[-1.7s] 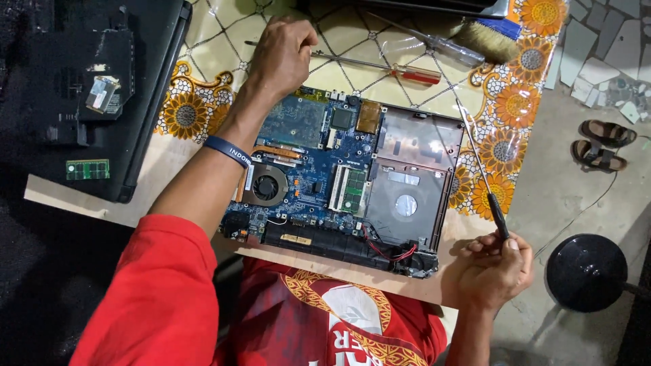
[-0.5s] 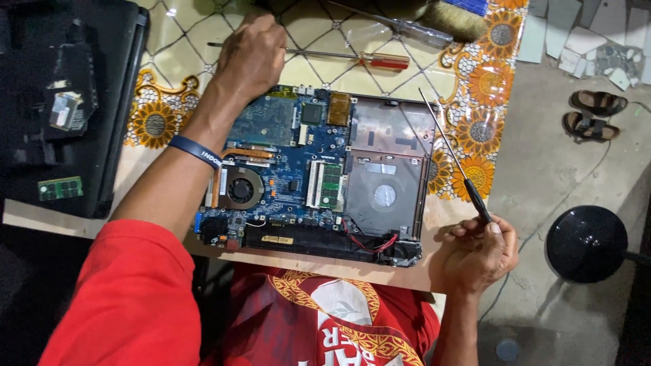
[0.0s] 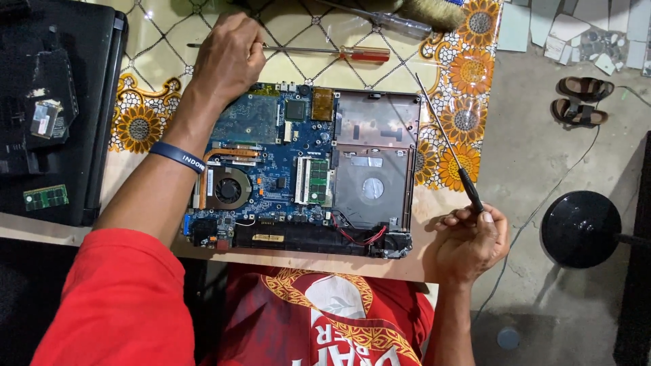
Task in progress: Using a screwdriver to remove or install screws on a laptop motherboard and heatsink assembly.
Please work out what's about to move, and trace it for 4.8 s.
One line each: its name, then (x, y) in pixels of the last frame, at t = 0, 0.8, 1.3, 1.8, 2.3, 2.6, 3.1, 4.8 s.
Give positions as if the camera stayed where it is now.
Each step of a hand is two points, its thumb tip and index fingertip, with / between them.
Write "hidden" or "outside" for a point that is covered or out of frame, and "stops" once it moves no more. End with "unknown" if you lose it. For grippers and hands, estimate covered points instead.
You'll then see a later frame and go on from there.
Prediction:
black-handled screwdriver with blue cap: (461, 171) (401, 213) (385, 215) (326, 191) (200, 165) (167, 176) (154, 176) hidden
left hand: (250, 43)/(255, 48) (242, 186)/(258, 193) (232, 202)/(248, 210) (227, 181)/(233, 184) (211, 159)/(222, 152) (218, 161)/(222, 154) (214, 162)/(222, 150) (188, 164)/(170, 181)
right hand: (484, 215)/(478, 209) (486, 234)/(486, 223) (465, 233)/(464, 221) (394, 191)/(391, 184) (226, 139)/(233, 135) (175, 158)/(183, 147) (159, 163)/(160, 148) unknown

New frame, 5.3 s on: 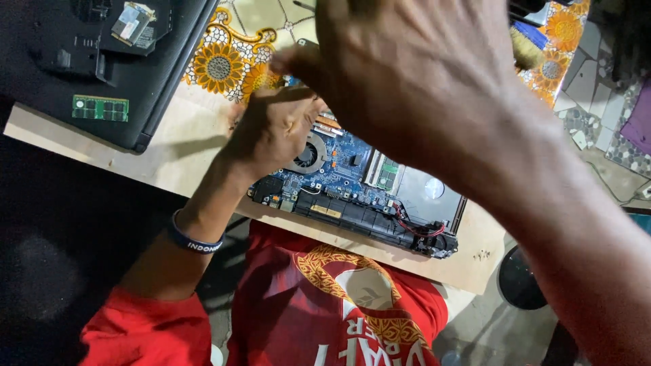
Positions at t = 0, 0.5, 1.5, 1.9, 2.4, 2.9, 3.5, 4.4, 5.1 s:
black-handled screwdriver with blue cap: hidden hidden hidden hidden hidden (397, 90) (445, 140) (477, 88) (469, 66)
left hand: (323, 105)/(325, 107) (316, 104)/(310, 114) (320, 118)/(318, 116) (315, 110)/(333, 99) (312, 113)/(322, 97) (289, 122)/(306, 107) (326, 160)/(333, 138) (314, 129)/(316, 104) (341, 21)/(353, 17)

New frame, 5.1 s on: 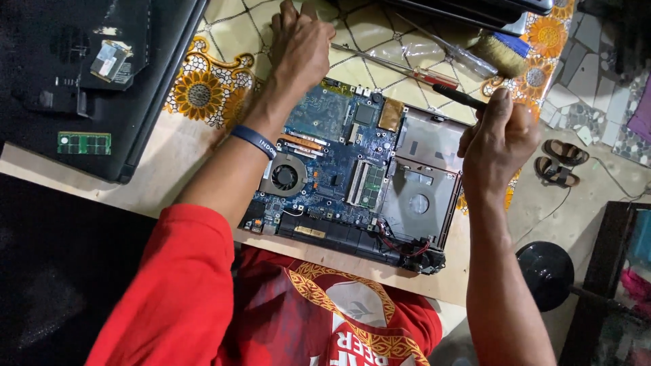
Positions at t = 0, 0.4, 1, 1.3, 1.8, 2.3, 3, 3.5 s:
left hand: (316, 42)/(328, 37) (317, 49)/(322, 53) (315, 52)/(320, 54) (320, 52)/(322, 54) (321, 49)/(327, 50) (320, 48)/(325, 52) stops
right hand: (505, 94)/(491, 135) (517, 99)/(501, 135) (504, 100)/(490, 137) (500, 98)/(487, 134) (501, 97)/(483, 130) (502, 96)/(485, 128) (490, 104)/(484, 116) (485, 102)/(477, 120)

